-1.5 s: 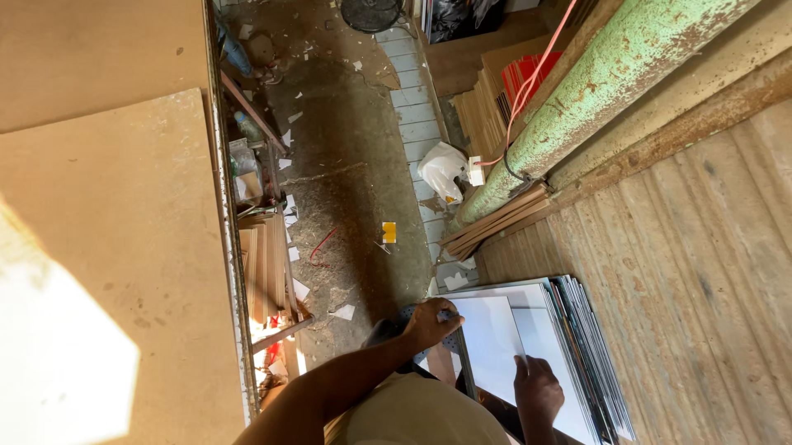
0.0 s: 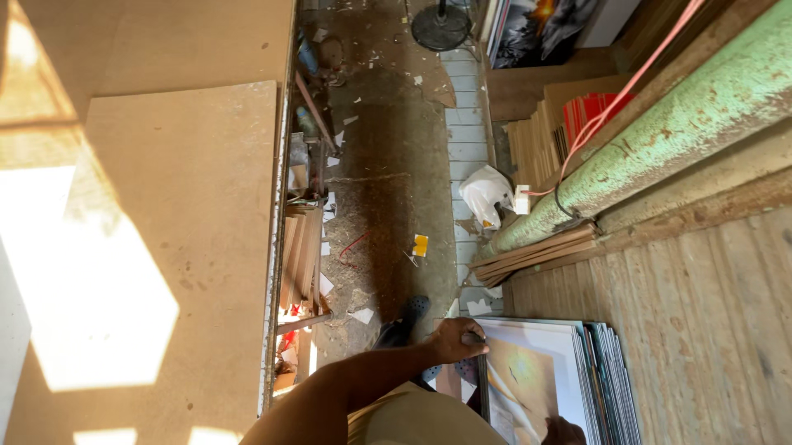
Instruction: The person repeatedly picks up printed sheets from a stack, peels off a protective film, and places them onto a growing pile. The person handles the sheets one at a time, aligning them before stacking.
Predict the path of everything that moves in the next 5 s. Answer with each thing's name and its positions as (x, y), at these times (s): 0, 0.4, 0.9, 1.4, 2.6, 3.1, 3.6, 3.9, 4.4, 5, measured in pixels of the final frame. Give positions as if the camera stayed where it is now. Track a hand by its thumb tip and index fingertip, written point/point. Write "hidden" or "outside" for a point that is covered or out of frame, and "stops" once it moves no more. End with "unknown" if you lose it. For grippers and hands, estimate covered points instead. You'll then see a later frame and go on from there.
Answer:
glossy white sheet: (484, 389) (482, 388) (487, 379) (501, 396) (502, 396) (499, 380) (502, 371) (505, 365) stops
bunch of printed sheets: (470, 386) (469, 385) (477, 378) (493, 395) (473, 386) (469, 375) (470, 374) (474, 373) stops
left hand: (485, 350)/(482, 338) (484, 349)/(481, 339) (492, 352)/(490, 344) (498, 352)/(503, 344) (509, 345)/(505, 340) (511, 345)/(507, 337) (516, 346)/(511, 340) stops
right hand: (552, 402)/(551, 398) (570, 403)/(575, 401) (489, 396)/(490, 392) (513, 397)/(513, 396) (529, 394)/(533, 389) (514, 363)/(521, 364) (516, 353)/(518, 362) (514, 348)/(517, 358) (515, 346)/(518, 356) (514, 353)/(517, 363)

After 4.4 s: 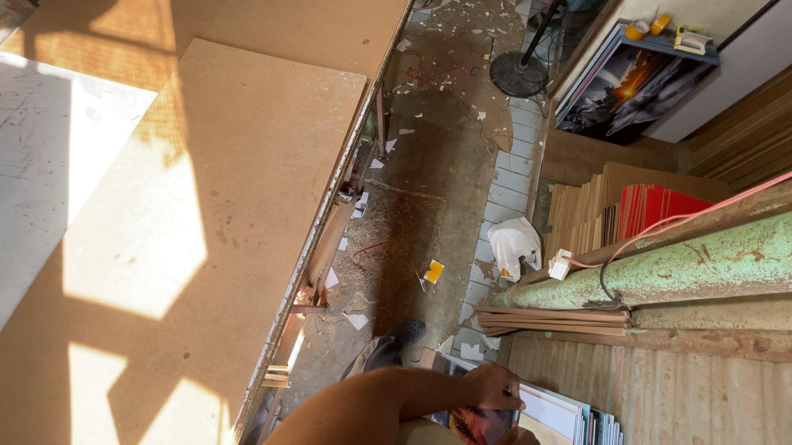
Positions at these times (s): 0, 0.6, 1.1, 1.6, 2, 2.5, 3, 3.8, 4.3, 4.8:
glossy white sheet: (507, 423) (505, 421) (498, 427) (494, 433) (499, 431) (496, 439) (495, 440) (505, 439) stops
bunch of printed sheets: (479, 420) (475, 420) (470, 419) (459, 423) (457, 424) (461, 425) (463, 427) (494, 441) stops
left hand: (526, 413)/(515, 402) (521, 412)/(513, 403) (517, 410)/(504, 394) (519, 412)/(514, 401) (514, 406)/(515, 390) (527, 410)/(521, 405) (531, 410)/(522, 403) (549, 419)/(544, 409) (539, 418)/(534, 412) (538, 419)/(535, 410)
right hand: (517, 408)/(517, 419) (513, 415)/(514, 426) (511, 406)/(509, 406) (513, 419)/(515, 420) (531, 427)/(533, 433) (517, 429)/(518, 433) (517, 430)/(518, 433) (524, 435)/(524, 442) stops

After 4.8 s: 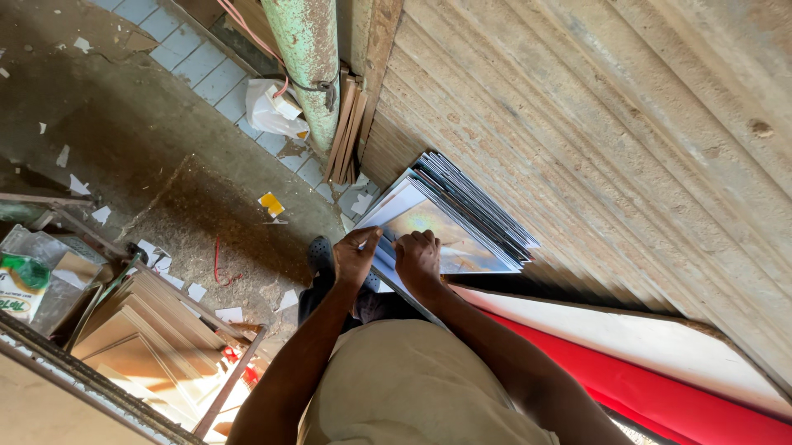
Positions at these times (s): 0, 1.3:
glossy white sheet: (389, 262) (403, 242)
left hand: (383, 228)/(378, 224) (373, 241)/(376, 224)
right hand: (395, 245)/(398, 249) (427, 225)/(432, 229)

